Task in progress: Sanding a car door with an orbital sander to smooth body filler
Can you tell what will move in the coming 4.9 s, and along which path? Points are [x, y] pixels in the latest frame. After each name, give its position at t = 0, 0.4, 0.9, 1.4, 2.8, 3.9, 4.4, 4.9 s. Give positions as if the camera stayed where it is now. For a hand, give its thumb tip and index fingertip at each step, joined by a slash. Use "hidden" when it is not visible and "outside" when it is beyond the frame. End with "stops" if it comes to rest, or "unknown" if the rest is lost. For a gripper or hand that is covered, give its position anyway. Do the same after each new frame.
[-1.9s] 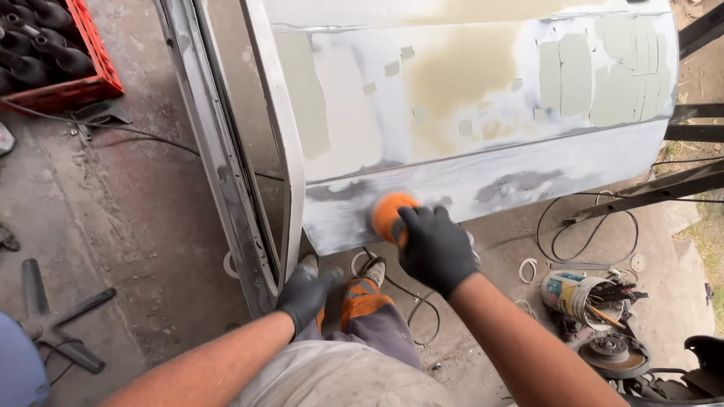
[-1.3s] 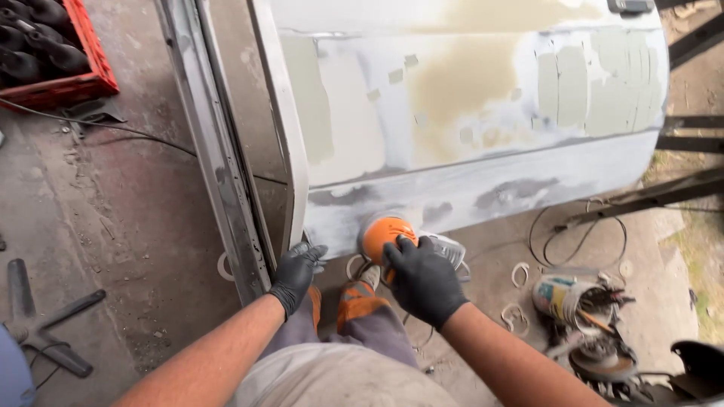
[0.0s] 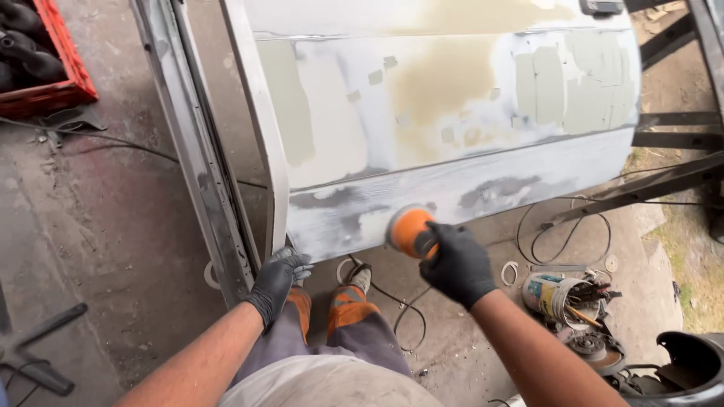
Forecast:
orange orbital sander: [416, 234] [414, 232] [428, 218] [411, 231] [387, 245] [405, 216] [388, 233] [372, 250]
right hand: [429, 256]/[430, 226] [420, 263]/[430, 222] [434, 234]/[448, 200] [423, 248]/[427, 229] [395, 277]/[392, 243] [414, 227]/[423, 197] [401, 254]/[399, 231] [374, 279]/[368, 255]

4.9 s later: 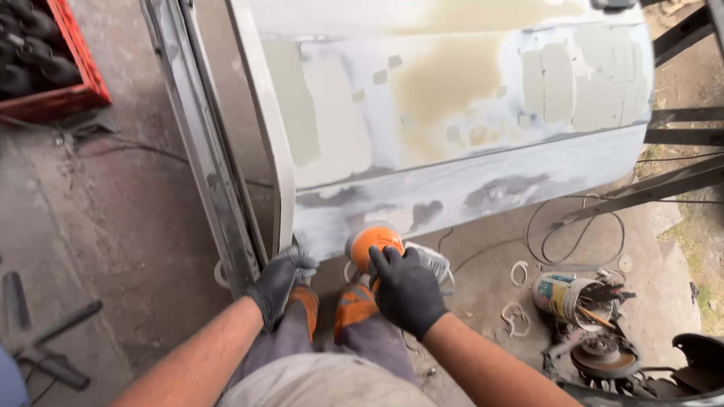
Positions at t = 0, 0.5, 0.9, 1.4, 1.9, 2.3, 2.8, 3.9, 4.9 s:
orange orbital sander: [378, 251] [378, 243] [380, 243] [387, 225] [385, 216] [392, 213] [389, 235] [388, 216] [399, 222]
right hand: [381, 279]/[375, 256] [390, 251]/[392, 213] [378, 250]/[381, 240] [398, 241]/[399, 222] [391, 238]/[394, 198] [399, 233]/[405, 194] [391, 264]/[394, 235] [374, 266]/[369, 248] [399, 224]/[412, 216]

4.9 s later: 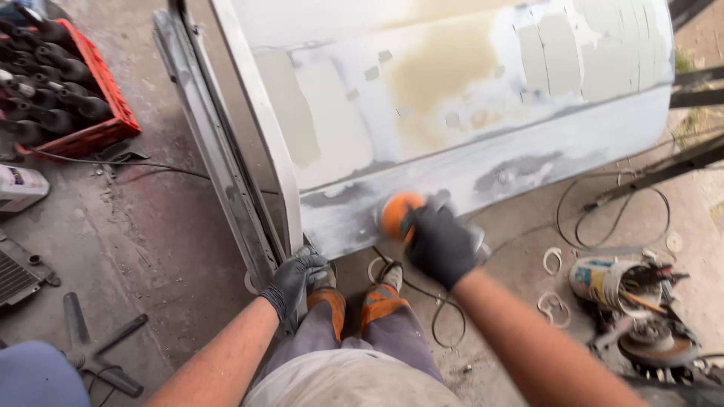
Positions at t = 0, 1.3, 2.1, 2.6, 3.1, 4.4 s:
orange orbital sander: [404, 217] [420, 208] [431, 209] [430, 206] [441, 200] [436, 208]
left hand: [326, 262]/[321, 253] [426, 274]/[465, 283] [429, 290]/[443, 291] [425, 322]/[427, 331] outside [347, 252]/[329, 249]
right hand: [404, 219]/[416, 210] [427, 227]/[421, 192] [439, 231]/[435, 191] [429, 212]/[431, 177] [447, 215]/[448, 182] [441, 233]/[446, 194]

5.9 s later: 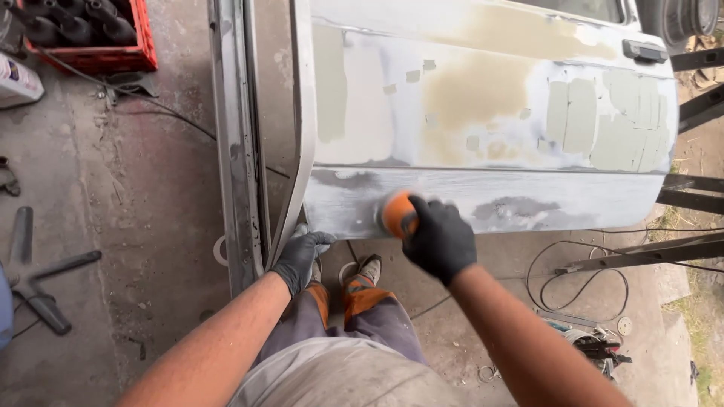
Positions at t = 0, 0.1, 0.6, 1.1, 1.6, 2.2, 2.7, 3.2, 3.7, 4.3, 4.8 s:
orange orbital sander: [402, 216] [397, 205] [395, 209] [382, 233] [374, 244] [392, 231] [408, 223] [432, 214] [446, 213] [453, 224] [445, 243]
left hand: [334, 237]/[318, 225] [332, 236]/[317, 225] [335, 238]/[321, 226] [332, 241]/[322, 227] [328, 233]/[320, 223] [324, 231]/[319, 227] [319, 231]/[315, 226] [317, 230]/[317, 223] stops
right hand: [410, 237]/[411, 196] [406, 227]/[405, 194] [412, 240]/[405, 208] [385, 253]/[382, 224] [379, 272]/[375, 238] [390, 255]/[398, 219] [419, 240]/[427, 211] [433, 240]/[449, 200] [442, 236]/[462, 199] [454, 238]/[471, 212] [453, 260]/[464, 235]

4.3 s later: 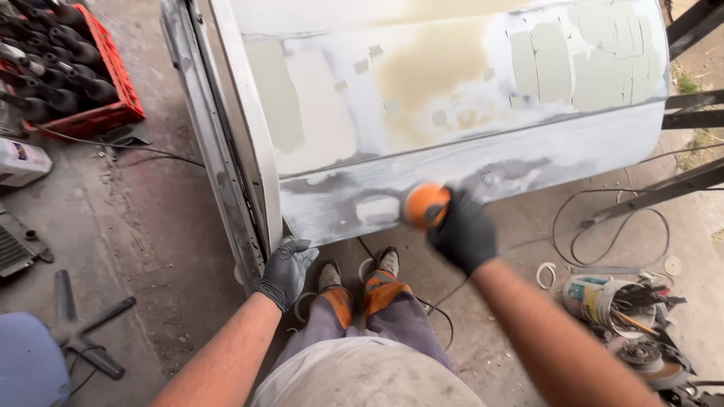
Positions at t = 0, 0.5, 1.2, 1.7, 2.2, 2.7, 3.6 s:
orange orbital sander: [429, 208] [426, 229] [524, 334] [551, 349] [538, 332] [538, 366] [514, 372]
left hand: [304, 241]/[302, 234] [300, 242]/[299, 232] [325, 281]/[323, 268] [344, 276]/[341, 268] [364, 266]/[374, 220] [375, 258]/[411, 226] [363, 239]/[386, 200]
right hand: [433, 222]/[445, 192] [438, 244]/[443, 216] [530, 339]/[555, 321] [563, 336]/[537, 290] [540, 326]/[510, 301] [541, 357]/[518, 331] [512, 362]/[494, 337]

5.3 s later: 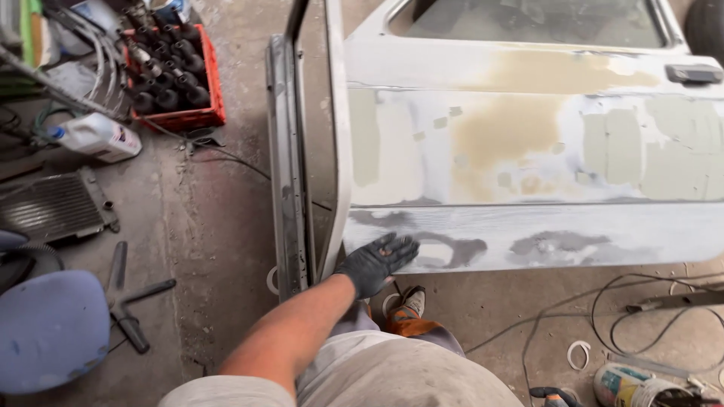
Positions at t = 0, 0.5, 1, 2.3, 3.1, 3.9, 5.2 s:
orange orbital sander: hidden hidden outside [609, 384] [625, 320] [540, 168] [527, 163]
left hand: [397, 280]/[416, 255] [423, 261]/[426, 215] [455, 220]/[470, 171] [454, 222]/[456, 168] [462, 217]/[459, 171] [411, 205]/[397, 163] [375, 249]/[356, 275]

